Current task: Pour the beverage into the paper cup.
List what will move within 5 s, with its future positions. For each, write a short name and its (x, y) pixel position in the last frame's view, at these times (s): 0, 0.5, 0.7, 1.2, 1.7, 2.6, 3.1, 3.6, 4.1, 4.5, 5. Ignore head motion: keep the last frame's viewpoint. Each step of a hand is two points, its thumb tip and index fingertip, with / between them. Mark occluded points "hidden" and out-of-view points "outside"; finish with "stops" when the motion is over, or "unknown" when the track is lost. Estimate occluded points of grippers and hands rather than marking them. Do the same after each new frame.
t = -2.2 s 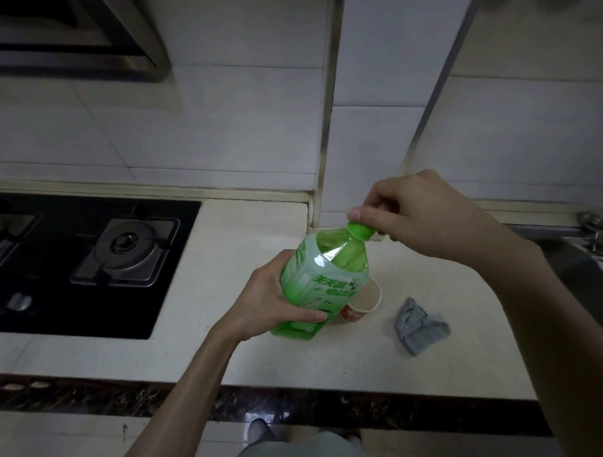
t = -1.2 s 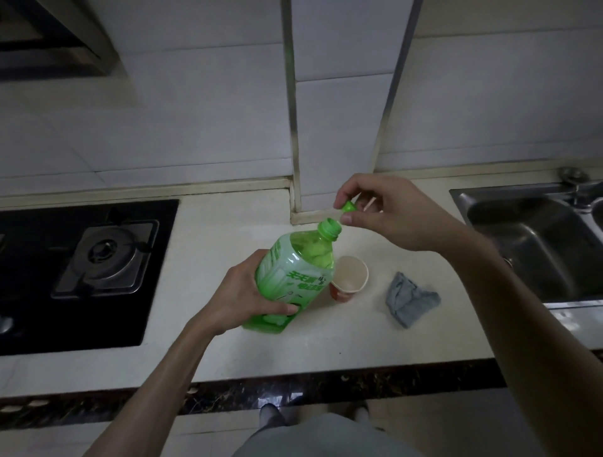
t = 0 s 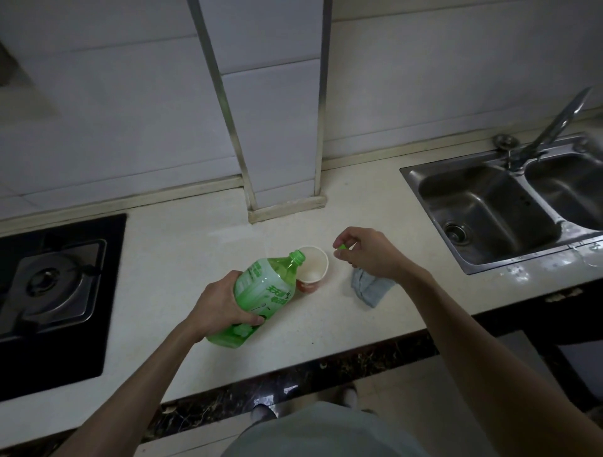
green bottle cap: (341, 248) (344, 256) (344, 257) (342, 257) (342, 258) (339, 259) (338, 257) (337, 257) (337, 260) stops
right hand: (336, 251)/(335, 245) (337, 259)/(336, 254) (336, 260)/(336, 255) (335, 261)/(334, 255) (335, 260)/(333, 254) (333, 262)/(333, 256) (332, 259)/(332, 254) (330, 259)/(331, 253) (331, 263)/(330, 257) stops

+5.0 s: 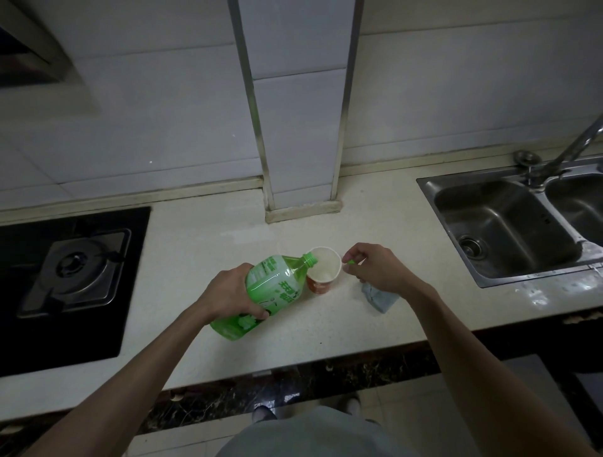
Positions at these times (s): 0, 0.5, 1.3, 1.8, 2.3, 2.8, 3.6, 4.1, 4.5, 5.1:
green beverage bottle: (269, 290) (271, 289) (263, 272) (221, 282) (198, 289) (183, 289) (151, 285) (134, 298) (143, 306) (206, 308)
green bottle cap: (351, 263) (352, 261) (306, 225) (255, 220) (226, 228) (212, 232) (176, 217) (142, 237) (173, 239) (222, 243)
left hand: (269, 315)/(260, 276) (272, 314)/(262, 275) (269, 303)/(254, 254) (220, 320)/(221, 270) (198, 328)/(196, 276) (183, 326)/(180, 274) (139, 329)/(152, 273) (125, 345)/(133, 286) (147, 344)/(137, 288) (205, 356)/(199, 295)
right hand: (344, 264)/(344, 261) (345, 263)/(346, 259) (305, 231)/(300, 216) (266, 226)/(244, 210) (204, 191)/(252, 240) (188, 217)/(237, 239) (143, 211)/(199, 219) (97, 233)/(167, 238) (162, 219)/(188, 238) (192, 233)/(241, 245)

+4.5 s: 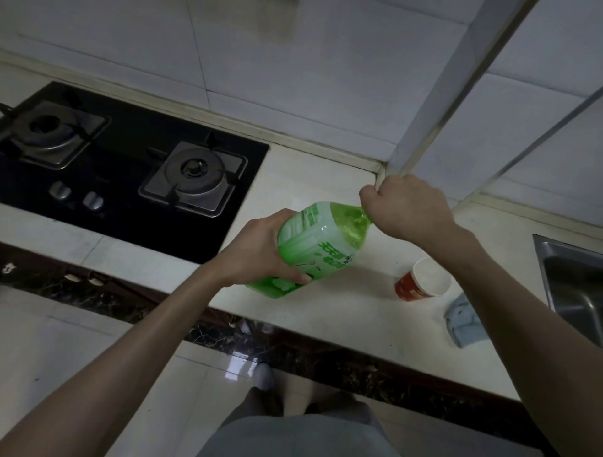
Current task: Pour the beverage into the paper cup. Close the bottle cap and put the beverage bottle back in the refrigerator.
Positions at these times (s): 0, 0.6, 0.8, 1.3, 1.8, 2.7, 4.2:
green beverage bottle: (313, 245) (378, 276) (409, 278) (446, 309) (408, 311) outside hidden
green bottle cap: (408, 204) (455, 230) (484, 224) (529, 248) (329, 388) hidden hidden
left hand: (310, 281)/(309, 226) (367, 320)/(370, 261) (415, 318)/(394, 260) (462, 353)/(425, 285) (430, 350)/(376, 290) unknown
right hand: (370, 176)/(389, 204) (437, 208)/(468, 239) (473, 209)/(499, 240) (522, 243)/(534, 260) (463, 238)/(493, 274) unknown

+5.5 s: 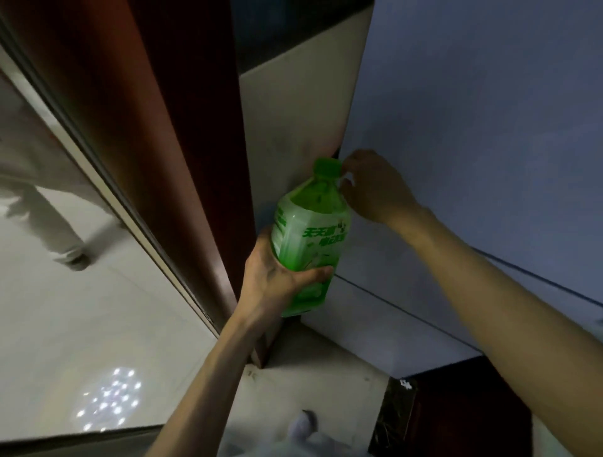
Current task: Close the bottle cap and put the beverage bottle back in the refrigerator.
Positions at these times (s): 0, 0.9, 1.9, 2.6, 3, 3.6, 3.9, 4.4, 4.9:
green beverage bottle: (311, 237) (290, 249) (287, 381) (473, 433) outside (581, 397) (576, 290) outside outside
green bottle cap: (328, 168) (292, 175) (330, 308) (597, 379) outside outside outside outside outside
upper refrigerator door: (481, 132) (463, 146) outside outside outside stops
left hand: (332, 271)/(291, 233) (313, 288)/(267, 247) outside/(249, 375) outside/(461, 433) outside outside/(585, 394) (599, 364)/(582, 266) outside outside
right hand: (343, 175)/(344, 176) (323, 164)/(326, 147) outside outside outside outside outside outside outside

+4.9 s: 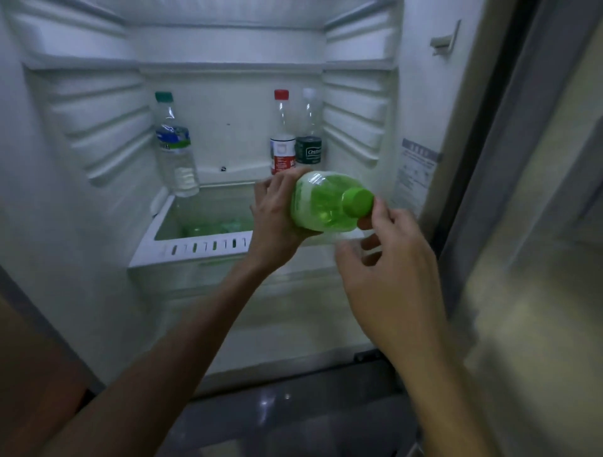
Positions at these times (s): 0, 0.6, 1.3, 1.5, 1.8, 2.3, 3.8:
green bottle cap: (358, 202) (337, 224) (349, 224) (347, 218) stops
left hand: (333, 224)/(311, 172) (319, 223)/(316, 180) (317, 214)/(312, 172) (318, 212)/(311, 169) (311, 210)/(311, 182) (305, 231)/(311, 234) unknown
right hand: (337, 234)/(369, 182) (311, 236)/(338, 225) (329, 246)/(343, 220) (326, 243)/(345, 213) (331, 240)/(340, 217) (341, 302)/(339, 301) unknown

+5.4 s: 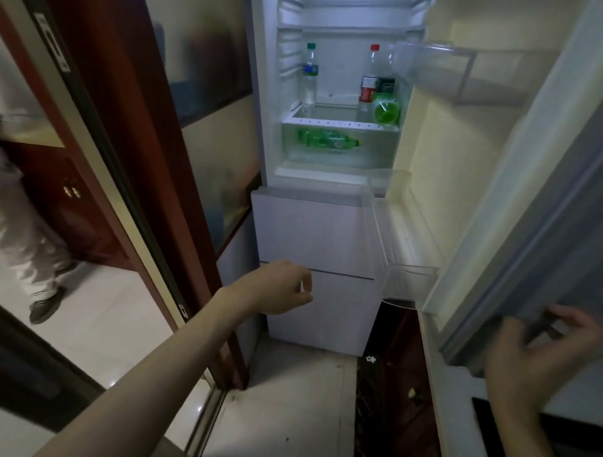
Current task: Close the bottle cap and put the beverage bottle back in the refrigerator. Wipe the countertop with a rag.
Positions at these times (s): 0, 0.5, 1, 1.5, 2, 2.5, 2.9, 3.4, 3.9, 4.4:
upper refrigerator door: (490, 165) (450, 151) (372, 118) (344, 123) (328, 129) (327, 128) (351, 137) (351, 137) (351, 137) hidden
left hand: (314, 294)/(310, 291) (258, 270)/(263, 265) (240, 239)/(245, 229) (238, 212)/(238, 202) (255, 183)/(242, 172) (263, 185)/(260, 182) (264, 209)/(263, 211) (309, 240)/(312, 236) (362, 322)/(362, 314) outside
right hand: (487, 251)/(519, 232) (349, 265)/(368, 255) (255, 193)/(261, 174) (232, 165)/(230, 148) (270, 155)/(265, 141) (275, 162)/(271, 151) (323, 190)/(321, 192) (361, 258)/(363, 259) (423, 378)/(423, 381) outside

